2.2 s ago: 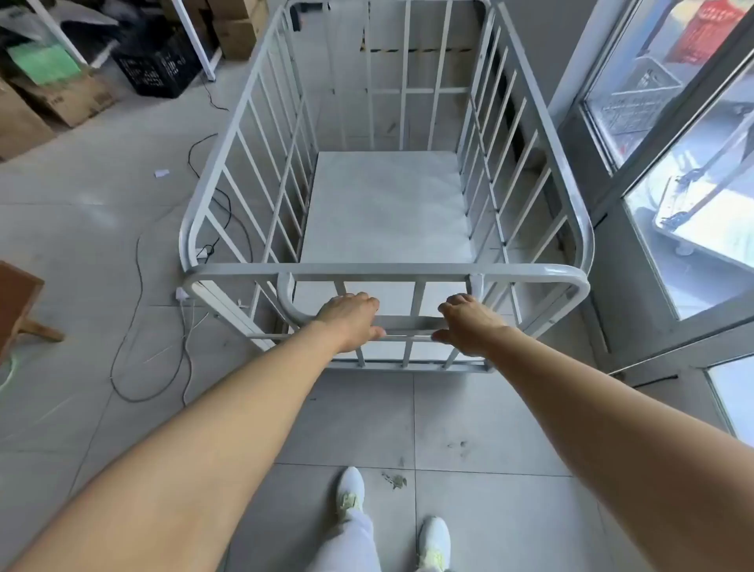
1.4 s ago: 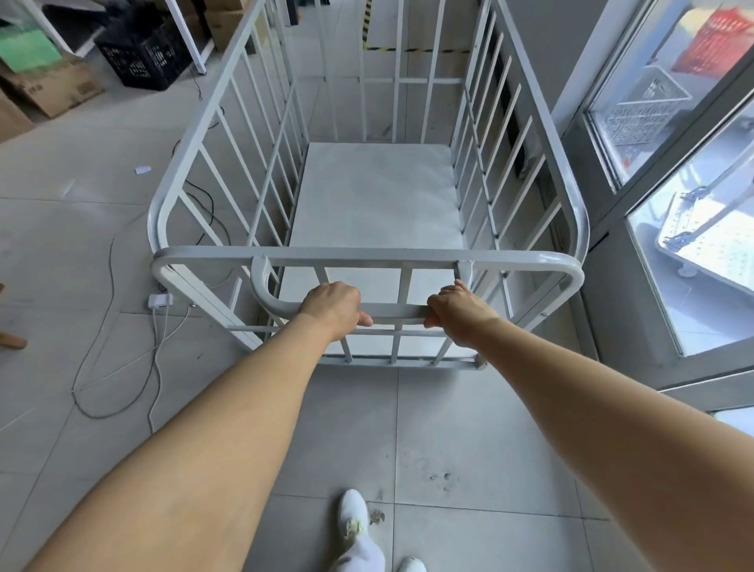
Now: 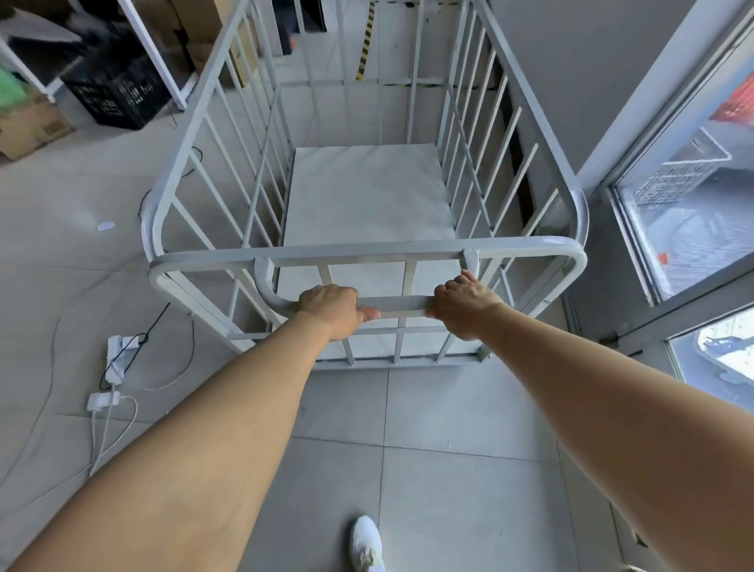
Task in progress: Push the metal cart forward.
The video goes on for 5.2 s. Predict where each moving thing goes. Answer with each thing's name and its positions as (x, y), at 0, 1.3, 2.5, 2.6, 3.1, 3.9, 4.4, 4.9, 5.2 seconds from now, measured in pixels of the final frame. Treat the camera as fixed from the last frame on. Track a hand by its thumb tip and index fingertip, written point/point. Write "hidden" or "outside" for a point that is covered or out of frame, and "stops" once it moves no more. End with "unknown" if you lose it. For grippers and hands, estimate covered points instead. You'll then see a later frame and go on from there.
white metal cage cart: (370, 203) (320, 55) outside outside outside outside outside outside outside
left hand: (379, 306)/(347, 302) (315, 127)/(303, 137) (231, 49)/(221, 57) (231, 42)/(220, 49) (242, 14)/(232, 17) outside outside outside outside
right hand: (428, 306)/(443, 295) (349, 129)/(353, 137) (256, 52)/(265, 63) (260, 46)/(258, 55) (271, 20)/(265, 29) outside outside outside outside

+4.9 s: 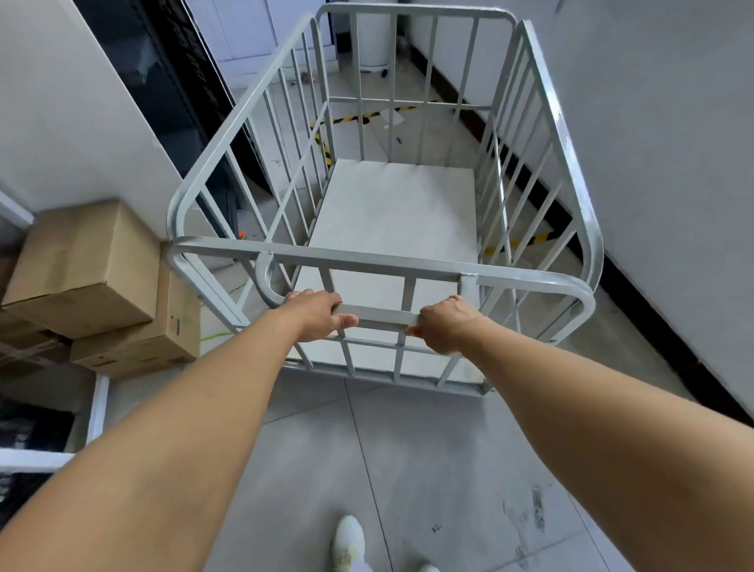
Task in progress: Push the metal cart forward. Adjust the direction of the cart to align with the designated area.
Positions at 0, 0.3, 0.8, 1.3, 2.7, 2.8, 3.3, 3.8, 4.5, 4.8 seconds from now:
white metal cage cart: (396, 219) (384, 184) (417, 139) (437, 107) (415, 48) (411, 45) (396, 41) (406, 38) (467, 30) (471, 27)
left hand: (358, 313)/(332, 320) (355, 270)/(333, 270) (402, 216)/(378, 221) (446, 171)/(420, 178) (415, 95)/(395, 107) (405, 93)/(386, 105) (373, 89)/(357, 94) (370, 89)/(356, 87) (494, 56)/(480, 56) (509, 52)/(492, 52)
right hand: (415, 322)/(413, 324) (408, 282)/(414, 283) (444, 224)/(455, 225) (484, 179)/(491, 180) (442, 101)/(450, 103) (433, 98)/(441, 100) (403, 92)/(412, 95) (420, 83)/(419, 87) (518, 61)/(518, 63) (526, 54)/(521, 52)

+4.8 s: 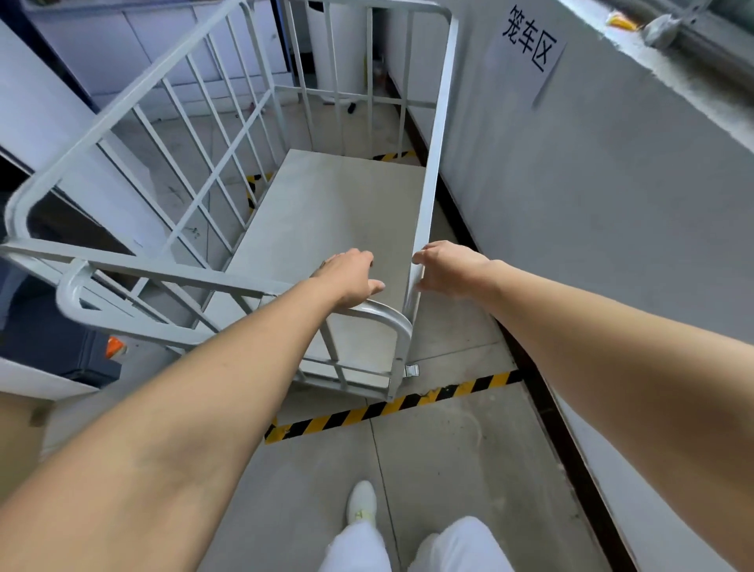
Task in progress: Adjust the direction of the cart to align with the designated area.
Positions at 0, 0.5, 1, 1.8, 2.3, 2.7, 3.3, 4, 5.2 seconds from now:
white metal cage cart: (320, 226) (364, 216) (370, 213) (375, 220) (377, 224) (377, 221) (375, 213) (381, 211) (269, 231)
left hand: (383, 281)/(366, 262) (397, 279)/(370, 271) (368, 297)/(325, 293) (361, 302)/(321, 297) (359, 300)/(316, 295) (359, 300)/(319, 297) (361, 309)/(322, 304) (363, 305)/(316, 299) (48, 338)/(45, 312)
right hand: (417, 282)/(417, 263) (447, 256)/(432, 235) (416, 250)/(410, 236) (413, 261)/(415, 249) (411, 261)/(411, 246) (412, 264)/(410, 247) (414, 262)/(407, 248) (411, 263)/(419, 249) (153, 315)/(182, 297)

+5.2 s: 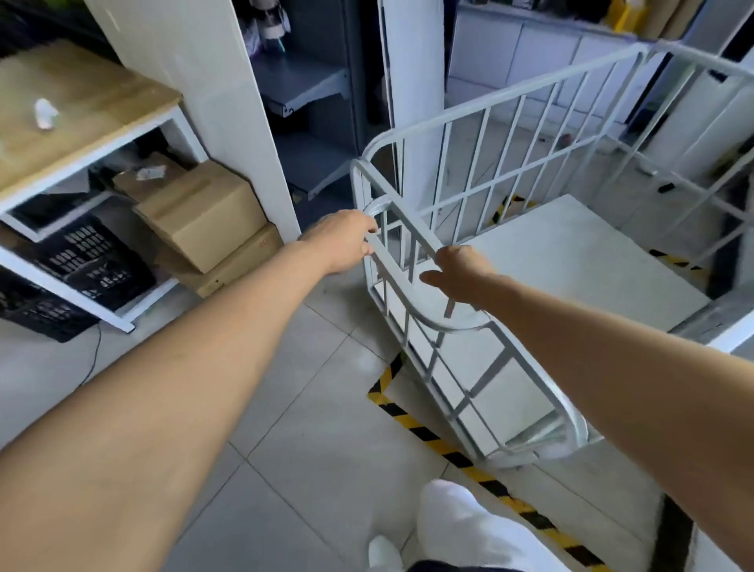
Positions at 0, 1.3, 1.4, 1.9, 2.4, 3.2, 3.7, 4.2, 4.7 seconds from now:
white metal cage cart: (548, 277) (421, 151) (424, 148) (427, 151) (428, 150) (424, 158) (425, 167) (420, 163) (429, 166)
left hand: (370, 247)/(376, 229) (360, 111)/(374, 115) (368, 112)/(380, 117) (378, 141)/(394, 149) (381, 148)/(393, 156) (377, 171)/(385, 178) (370, 188)/(380, 194) (390, 170)/(382, 175) (390, 175)/(395, 184)
right hand: (421, 273)/(442, 273) (366, 147)/(384, 154) (368, 150)/(386, 156) (362, 164)/(368, 178) (365, 164)/(377, 178) (363, 187)/(366, 200) (362, 204)/(361, 213) (378, 204)/(372, 209) (369, 181)/(374, 190)

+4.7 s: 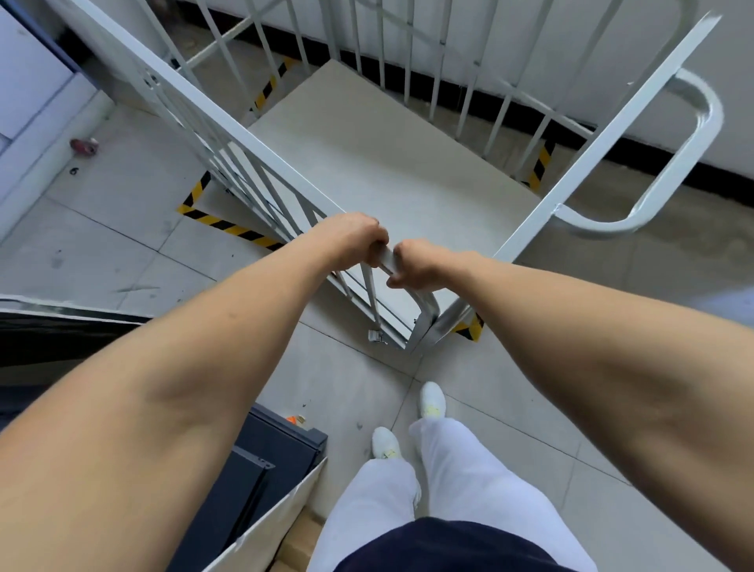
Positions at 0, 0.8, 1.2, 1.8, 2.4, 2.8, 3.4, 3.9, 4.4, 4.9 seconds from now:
white metal cage cart: (383, 177) (368, 154) (376, 154) (372, 145) (394, 150) (386, 139) (341, 93) (328, 77) (321, 79) (321, 77)
left hand: (367, 253)/(376, 248) (359, 242)/(348, 233) (359, 243)/(349, 236) (368, 247)/(353, 232) (398, 249)/(383, 235) (382, 241)/(376, 228) (325, 187)/(327, 191) (327, 187)/(317, 184) (319, 191)/(326, 184) (319, 194)/(327, 187)
right hand: (387, 283)/(397, 277) (373, 273)/(401, 277) (374, 275)/(402, 276) (380, 275)/(414, 276) (410, 278)/(446, 276) (416, 273)/(437, 268) (337, 206)/(367, 224) (343, 195)/(361, 215) (345, 196)/(362, 223) (343, 197)/(358, 223)

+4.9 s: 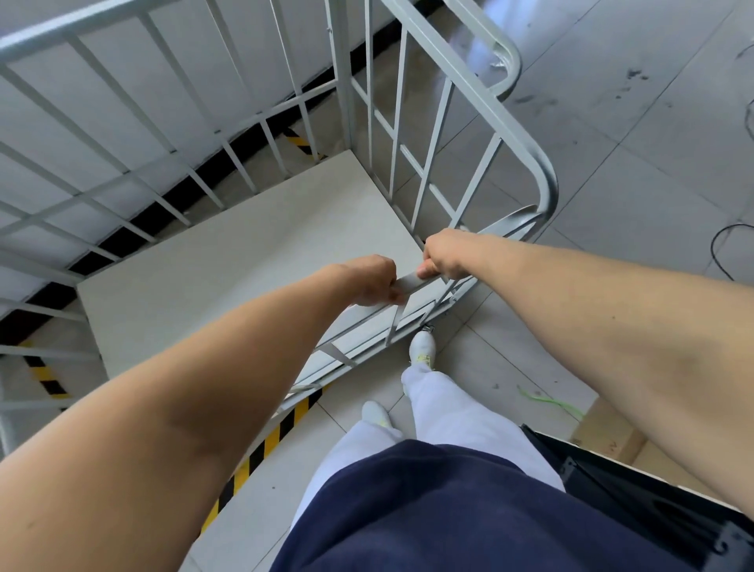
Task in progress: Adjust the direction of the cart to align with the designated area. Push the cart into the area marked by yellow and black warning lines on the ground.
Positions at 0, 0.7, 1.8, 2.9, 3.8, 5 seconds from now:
white metal cage cart: (265, 250) (280, 244) (273, 242) (379, 140) (466, 65) outside
left hand: (406, 294)/(384, 291) (404, 297)/(377, 298) (406, 283)/(380, 280) (505, 70)/(481, 82) (512, 23)/(496, 43) (505, 18)/(493, 39)
right hand: (415, 273)/(437, 272) (416, 268)/(447, 264) (420, 260)/(434, 261) (501, 67)/(492, 68) (511, 5)/(485, 9) (482, 1)/(458, 18)

